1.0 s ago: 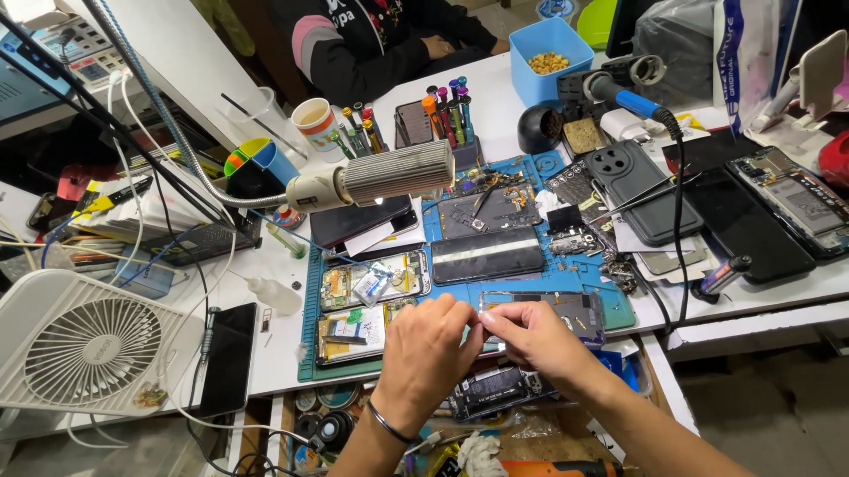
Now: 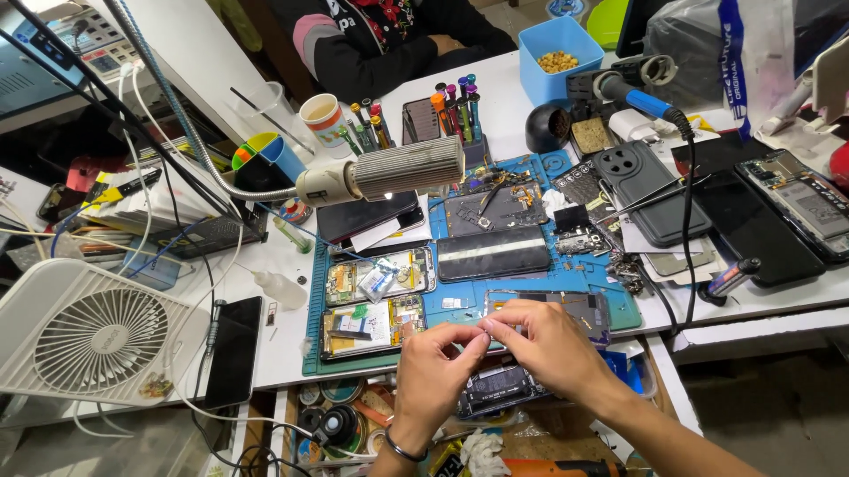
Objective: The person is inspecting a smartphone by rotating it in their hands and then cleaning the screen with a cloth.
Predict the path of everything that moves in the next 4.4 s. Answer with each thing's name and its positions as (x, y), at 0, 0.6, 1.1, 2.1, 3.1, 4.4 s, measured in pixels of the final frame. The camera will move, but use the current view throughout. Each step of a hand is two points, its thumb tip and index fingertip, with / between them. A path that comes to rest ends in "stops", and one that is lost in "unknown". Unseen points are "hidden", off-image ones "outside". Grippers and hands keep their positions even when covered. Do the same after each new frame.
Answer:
tiny thin phone part: (480, 325) (480, 326) (480, 327) (382, 345) (425, 306) (437, 284)
left hand: (487, 336)/(489, 339) (477, 329)/(480, 330) (477, 329)/(480, 332) (382, 351)/(388, 352) (422, 315)/(432, 323) (440, 286)/(448, 291)
right hand: (485, 322)/(480, 341) (482, 332)/(480, 344) (482, 331)/(479, 343) (505, 283)/(478, 230) (505, 278)/(472, 228) (456, 284)/(442, 246)

